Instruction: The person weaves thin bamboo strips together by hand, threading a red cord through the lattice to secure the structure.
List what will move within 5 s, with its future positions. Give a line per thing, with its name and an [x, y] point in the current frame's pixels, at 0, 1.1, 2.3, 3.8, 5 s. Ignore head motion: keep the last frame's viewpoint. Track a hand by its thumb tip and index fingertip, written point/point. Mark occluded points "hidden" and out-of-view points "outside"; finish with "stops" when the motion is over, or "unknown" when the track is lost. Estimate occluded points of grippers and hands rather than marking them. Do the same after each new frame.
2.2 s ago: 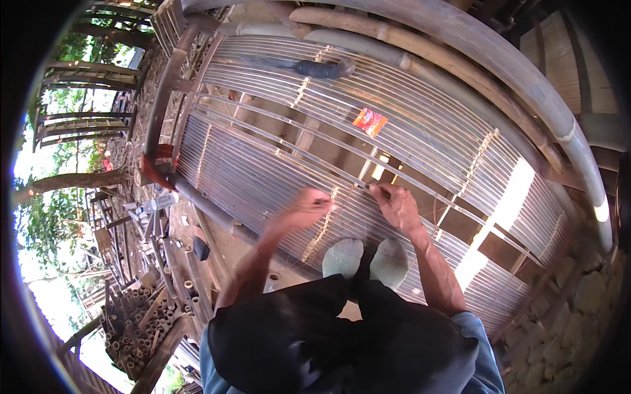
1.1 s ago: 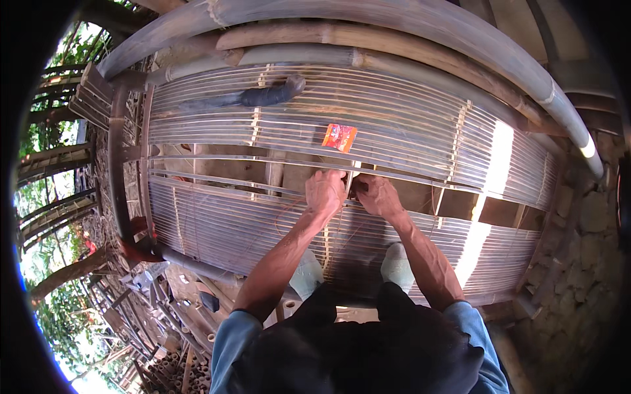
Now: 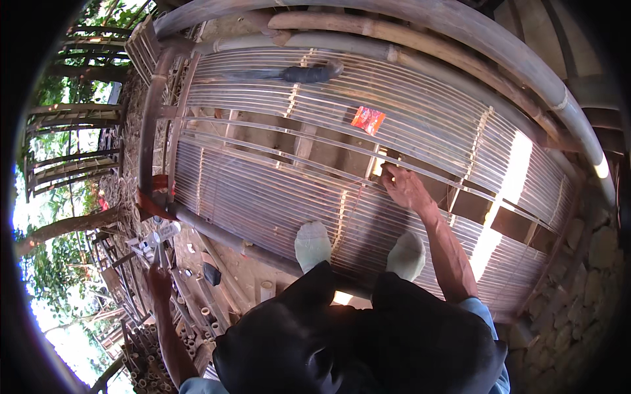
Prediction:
thin red cord: [286, 212] [285, 152] [362, 192] [357, 198] [328, 211]
thin bamboo strip: [345, 174] [352, 175] [356, 179] [353, 179] [360, 182]
left hand: [168, 271]/[157, 264] [341, 195]/[339, 191] [355, 190]/[346, 172] [349, 202]/[343, 206] [246, 261]/[252, 281]
right hand: [387, 176]/[386, 173] [381, 179]/[383, 180] [382, 179]/[382, 172] [375, 181]/[372, 183] [380, 188]/[387, 191]

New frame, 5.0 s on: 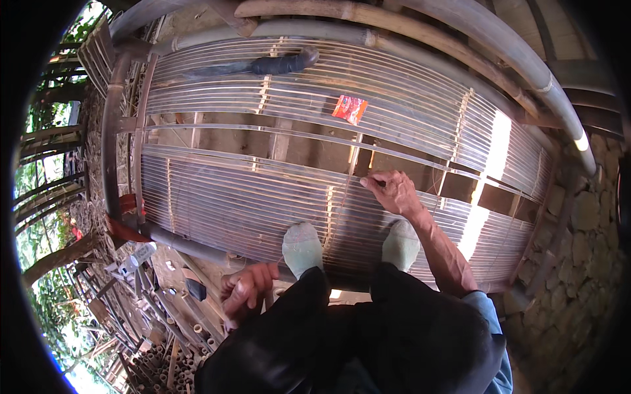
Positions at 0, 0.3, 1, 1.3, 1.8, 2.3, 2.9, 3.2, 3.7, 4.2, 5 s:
thin red cord: [320, 215] [295, 225] [340, 211] [343, 204] [341, 208] [341, 207] [341, 210] [339, 213] [334, 202] [342, 190] hidden
left hand: [241, 286]/[251, 305] [217, 295]/[229, 312] [286, 226]/[269, 211] [336, 225]/[332, 220] [328, 222]/[329, 228] [323, 200]/[326, 205] [327, 204]/[331, 216] [324, 212]/[330, 223] [257, 255]/[266, 276] [245, 274]/[258, 295] [257, 143]/[264, 131]
right hand: [363, 180]/[369, 181] [364, 178]/[372, 168] [340, 216]/[338, 225] [345, 212]/[344, 221] [341, 217]/[339, 223] [352, 210]/[352, 215] [345, 219]/[340, 223] [322, 272]/[318, 270] [323, 218]/[327, 199] [307, 232]/[331, 227] [387, 177]/[392, 173]

